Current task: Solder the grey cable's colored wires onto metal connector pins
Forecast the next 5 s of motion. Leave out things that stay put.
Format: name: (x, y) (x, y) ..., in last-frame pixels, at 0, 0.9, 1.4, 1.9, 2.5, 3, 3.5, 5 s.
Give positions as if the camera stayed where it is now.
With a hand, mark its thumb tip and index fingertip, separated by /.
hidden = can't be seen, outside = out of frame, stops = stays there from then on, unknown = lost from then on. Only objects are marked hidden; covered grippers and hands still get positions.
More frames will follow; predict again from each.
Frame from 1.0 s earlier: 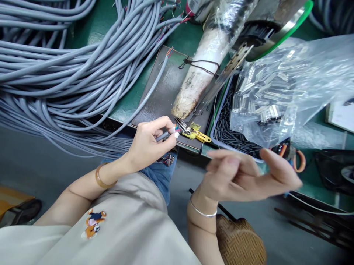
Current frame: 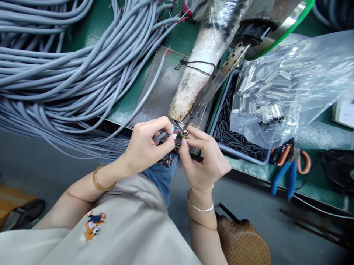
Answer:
grey cable with metal connector: (163, 136) (163, 146) (162, 172) hidden hidden hidden hidden hidden
grey cable with colored wires: (150, 88) (150, 88) (150, 88) (144, 91) (168, 168) (173, 151) (175, 152) (172, 151)
thin solder wire: hidden hidden hidden (225, 154) (181, 159) (196, 131) (196, 129) (194, 132)
left hand: (172, 136)/(169, 140) (169, 145)/(169, 151) (158, 185)/(164, 181) (146, 99)/(148, 93) (157, 176)/(165, 165) (179, 159)/(171, 159) (180, 166)/(174, 159) (170, 154)/(173, 156)
right hand: (182, 140)/(183, 142) (180, 145)/(180, 149) unknown

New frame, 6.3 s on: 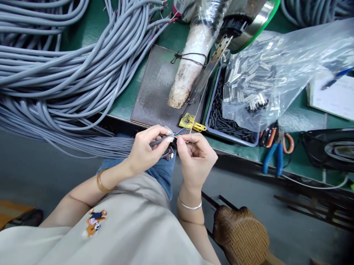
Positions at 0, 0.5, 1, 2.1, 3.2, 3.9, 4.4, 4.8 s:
grey cable with colored wires: (169, 137) (168, 137) (171, 141) (174, 138) (173, 139) (176, 140) (170, 146) (172, 142)
left hand: (172, 138)/(171, 139) (175, 142)/(169, 138) (175, 144)/(174, 145) (169, 140)/(175, 140) (171, 141)/(176, 142) (172, 143)/(179, 142) (176, 146)/(181, 145) (179, 144)/(184, 144)
right hand: (178, 137)/(175, 141) (175, 137)/(174, 139) (179, 142)/(178, 145) (178, 139)/(179, 139) (178, 139)/(179, 140) (181, 140)/(182, 141) stops

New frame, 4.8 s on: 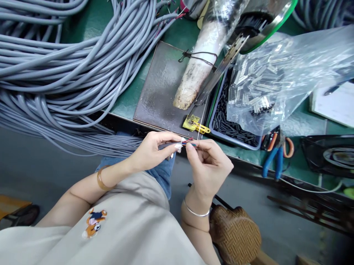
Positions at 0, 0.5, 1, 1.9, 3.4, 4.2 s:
grey cable with colored wires: (176, 144) (177, 145) (175, 139) (174, 136) (149, 129) (165, 132)
left hand: (183, 146)/(188, 146) (184, 149)/(187, 147) (181, 142)/(174, 142) (183, 140)/(173, 138) (157, 130)/(149, 130) (170, 134)/(163, 132)
right hand: (187, 144)/(186, 144) (188, 143)/(187, 146) (207, 142)/(199, 149) (188, 150)/(186, 138) (258, 104)/(253, 102) (248, 122)/(249, 128)

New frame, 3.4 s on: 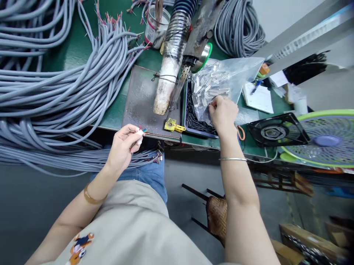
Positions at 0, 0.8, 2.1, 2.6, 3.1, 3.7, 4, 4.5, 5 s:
grey cable with colored wires: (139, 134) (151, 134) (163, 136) (161, 129) stops
metal pin connector: hidden (214, 120) (171, 130) (169, 126) stops
left hand: (145, 134)/(139, 136) (156, 135)/(150, 135) (172, 137)/(161, 138) (166, 131)/(160, 133) (167, 129)/(160, 131) (169, 130)/(161, 132) (168, 130)/(161, 132) stops
right hand: (213, 106)/(210, 105) (210, 119)/(211, 123) (176, 138)/(177, 137) (173, 134)/(175, 134) (174, 132)/(174, 132) (173, 132)/(175, 131) stops

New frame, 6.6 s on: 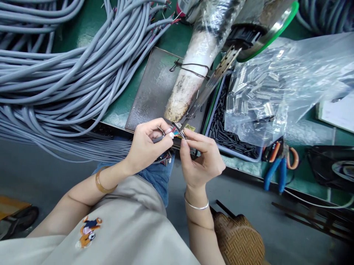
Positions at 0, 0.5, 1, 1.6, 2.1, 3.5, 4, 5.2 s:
right hand: (182, 141)/(183, 143) (181, 140)/(183, 142) (181, 142)/(183, 143) (181, 142)/(183, 143) (180, 142)/(182, 143) (180, 138)/(183, 140) (186, 147)/(185, 145) (182, 145)/(186, 147)

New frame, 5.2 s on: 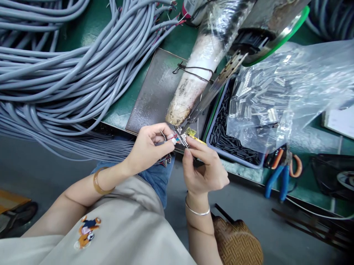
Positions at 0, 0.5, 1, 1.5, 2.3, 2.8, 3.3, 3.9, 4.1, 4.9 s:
grey cable with colored wires: (167, 142) (168, 144) (169, 139) (169, 138) (169, 138) (170, 137) (161, 149) (156, 152) (159, 152) (162, 144)
metal pin connector: (181, 138) (179, 137) (180, 134) (181, 135) (179, 133) (181, 133) (176, 141) (176, 150) (176, 148) (179, 135)
left hand: (179, 143)/(171, 144) (179, 147)/(170, 147) (178, 140)/(171, 141) (178, 139)/(170, 141) (178, 140)/(170, 141) (183, 138)/(170, 140) (176, 149)/(167, 136) (169, 155)/(167, 149) (170, 156)/(168, 151) (173, 142)/(171, 144)
right hand: (183, 149)/(186, 151) (185, 148)/(185, 151) (182, 144)/(185, 147) (181, 145)/(184, 149) (182, 143)/(183, 146) (179, 143)/(181, 144) (179, 151)/(181, 155) (201, 162)/(210, 161) (180, 158)/(181, 162) (182, 148)/(183, 154)

